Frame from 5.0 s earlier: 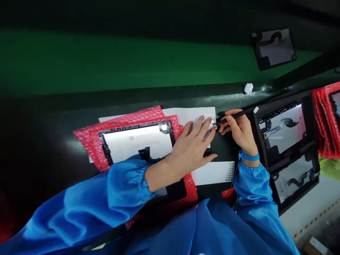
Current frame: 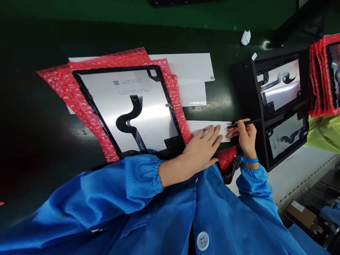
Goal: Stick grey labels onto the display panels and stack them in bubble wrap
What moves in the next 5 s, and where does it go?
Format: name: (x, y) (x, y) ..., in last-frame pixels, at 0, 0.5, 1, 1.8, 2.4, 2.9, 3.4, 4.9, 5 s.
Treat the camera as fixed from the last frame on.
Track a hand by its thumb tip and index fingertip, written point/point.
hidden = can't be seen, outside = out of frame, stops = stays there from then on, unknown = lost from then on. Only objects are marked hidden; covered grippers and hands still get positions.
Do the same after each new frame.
display panel with flex cable: (132, 113) (132, 113) (132, 113) (132, 113) (132, 113) (155, 118) (154, 114) outside outside
black tweezers: (244, 123) (192, 98) (115, 84) (117, 85) (130, 77) (173, 85) (182, 83) (200, 74) (201, 74)
left hand: (216, 157)/(220, 135) (182, 159)/(171, 146) (165, 147)/(153, 126) (163, 147)/(149, 132) (131, 131)/(126, 129) (105, 125)/(109, 124) (107, 110)/(103, 112) unknown
right hand: (239, 120)/(237, 124) (181, 90)/(189, 102) (87, 81)/(114, 93) (90, 84)/(110, 93) (102, 68)/(127, 85) (155, 75)/(164, 86) (168, 72)/(173, 81) (194, 63)/(192, 74) (196, 61)/(193, 73)

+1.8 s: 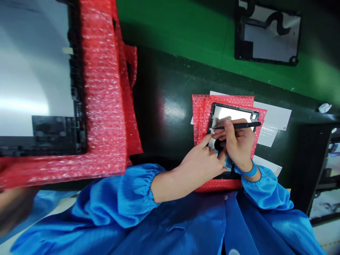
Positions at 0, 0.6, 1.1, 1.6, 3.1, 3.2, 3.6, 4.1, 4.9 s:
display panel with flex cable: (232, 120) (232, 120) (228, 145) (231, 143) (30, 62) stops
display panel with flex cable: (268, 34) (268, 34) (268, 34) (268, 34) hidden (203, 13) (214, 56) (229, 139) (229, 139)
black tweezers: (238, 125) (253, 126) (265, 133) (271, 133) (283, 130) (285, 131) (303, 134) (320, 136) (303, 127)
left hand: (224, 169)/(218, 151) (221, 153)/(212, 147) (205, 140)/(205, 140) (223, 138)/(219, 137) unknown
right hand: (225, 121)/(224, 124) (245, 119)/(240, 125) (262, 126)/(254, 128) (271, 127)/(259, 127) (289, 127)/(272, 125) (292, 126)/(274, 125) (319, 131)/(295, 126) outside/(316, 126) (302, 121)/(290, 124)

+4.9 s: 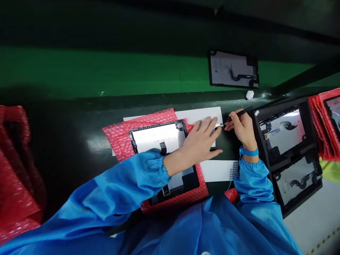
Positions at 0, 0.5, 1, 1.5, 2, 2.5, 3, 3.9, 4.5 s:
black tweezers: (238, 115) (238, 115) (205, 130) (204, 134) (204, 134) (240, 138) (249, 166) (238, 152) (153, 137)
left hand: (221, 150)/(221, 129) (219, 150)/(220, 127) (195, 173)/(192, 157) (192, 168)/(189, 151) (193, 167)/(190, 147) (196, 166)/(193, 148) (225, 199)/(226, 172) (218, 203)/(212, 185) (181, 185)/(171, 161)
right hand: (232, 111)/(231, 116) (237, 109)/(235, 115) (197, 129)/(201, 131) (194, 133)/(199, 136) (194, 134)/(198, 137) (234, 132)/(231, 136) (244, 163)/(242, 164) (231, 149)/(230, 152) (137, 139)/(148, 141)

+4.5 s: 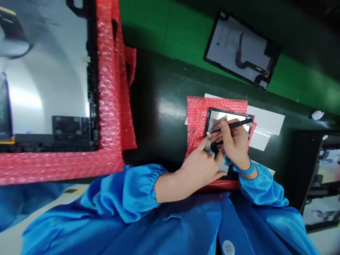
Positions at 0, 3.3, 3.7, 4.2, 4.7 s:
display panel with flex cable: (243, 50) outside (222, 113) (207, 139) (199, 141)
black tweezers: (232, 125) (279, 135) (296, 136) (307, 142) (265, 131)
left hand: (223, 173)/(219, 149) outside (243, 50)/(244, 47) (227, 114)/(226, 110) (241, 121)/(231, 110)
right hand: (221, 123)/(220, 126) (296, 133)/(277, 131) (320, 136)/(293, 131) (322, 139)/(299, 136) (256, 135)/(263, 125)

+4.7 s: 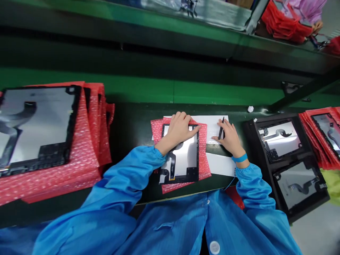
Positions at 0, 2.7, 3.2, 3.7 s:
black tweezers: (221, 129) (198, 168) (201, 173) hidden
right hand: (215, 134)/(218, 125) (188, 166)/(186, 163) (196, 163)/(189, 166) unknown

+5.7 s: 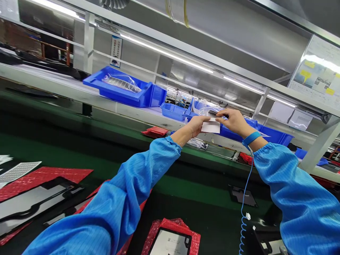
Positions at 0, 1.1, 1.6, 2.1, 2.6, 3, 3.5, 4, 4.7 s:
display panel with flex cable: (243, 196) (243, 196) (243, 196) (243, 196) (243, 196) (243, 196) (243, 196) (223, 184) (231, 204)
black tweezers: (218, 114) hidden (252, 238) (234, 246) (217, 254) outside (238, 233) (237, 236) (241, 240)
sheet of grey labels: (211, 126) outside (227, 221) (223, 224) (215, 215) stops
sheet of grey labels: hidden (221, 224) (233, 234) (228, 236) (224, 238) (218, 239) stops
left hand: (213, 117)/(211, 119) (220, 206)/(210, 213) (218, 217)/(213, 217) (208, 223)/(211, 214) (209, 232)/(210, 215) (211, 238)/(212, 218) (209, 199)/(203, 192) (203, 188)/(199, 183) (217, 227)/(215, 217)
right hand: (217, 119)/(215, 118) (216, 236)/(216, 197) (242, 220)/(244, 231) unknown

